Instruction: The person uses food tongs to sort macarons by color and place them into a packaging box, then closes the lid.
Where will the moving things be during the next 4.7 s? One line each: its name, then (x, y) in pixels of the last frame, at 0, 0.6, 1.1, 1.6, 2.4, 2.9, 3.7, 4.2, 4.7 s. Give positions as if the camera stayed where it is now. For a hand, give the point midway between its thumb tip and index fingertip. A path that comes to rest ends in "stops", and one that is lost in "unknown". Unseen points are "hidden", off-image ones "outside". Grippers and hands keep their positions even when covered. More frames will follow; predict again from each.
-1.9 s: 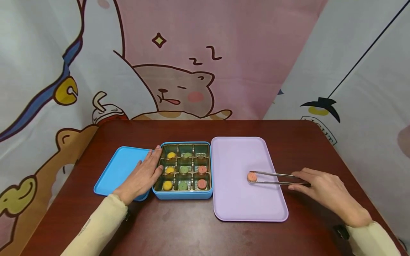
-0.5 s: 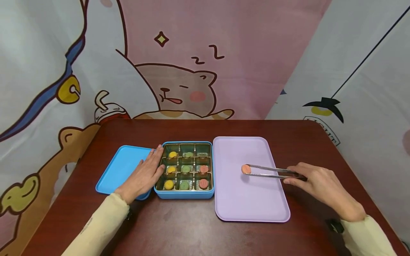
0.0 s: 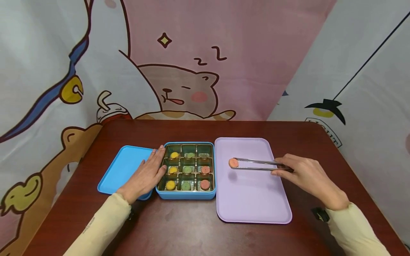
pink macaron: (233, 163) (221, 153) (211, 148) (205, 149) (204, 155) stops
metal food tongs: (272, 166) (260, 156) (249, 150) (242, 150) (240, 150) (260, 154) (316, 171) (326, 181) (327, 184)
right hand: (279, 171) (265, 160) (255, 153) (246, 151) (246, 152) (270, 158) (322, 177) (330, 185) (328, 186)

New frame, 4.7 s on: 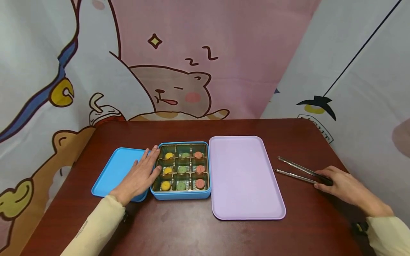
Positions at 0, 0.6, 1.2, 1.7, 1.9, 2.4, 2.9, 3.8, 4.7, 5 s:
blue square box lid: (123, 174) (123, 174) (123, 174) (123, 174) (123, 174) (123, 174) (124, 175) (113, 176) (114, 149) (125, 140)
left hand: (164, 158) (153, 156) (113, 160) (115, 160) (114, 162) (112, 165) (112, 164) (100, 155) (93, 127) (102, 118)
right hand: (320, 181) (309, 167) (248, 173) (218, 185) (215, 187) stops

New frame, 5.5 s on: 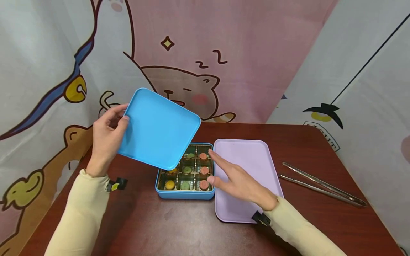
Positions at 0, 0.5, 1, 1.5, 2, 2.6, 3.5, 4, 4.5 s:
blue square box lid: (158, 129) (178, 128) (183, 124) (193, 120) (193, 122) (185, 129) (188, 150) (188, 157) (187, 163)
left hand: (132, 110) (150, 113) (155, 112) (167, 117) (163, 121) (154, 131) (162, 149) (166, 159) (167, 169)
right hand: (213, 165) (213, 145) (221, 137) (230, 131) (229, 133) (223, 141) (221, 157) (219, 166) (218, 174)

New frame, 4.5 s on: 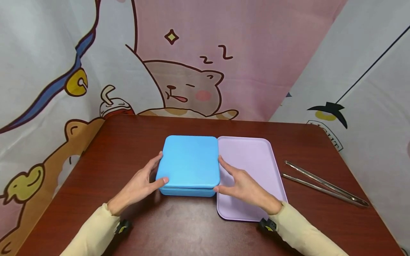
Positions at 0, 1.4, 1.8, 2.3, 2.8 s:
left hand: (169, 166) (171, 162) (185, 151) unknown
right hand: (221, 173) (218, 170) (214, 157) unknown

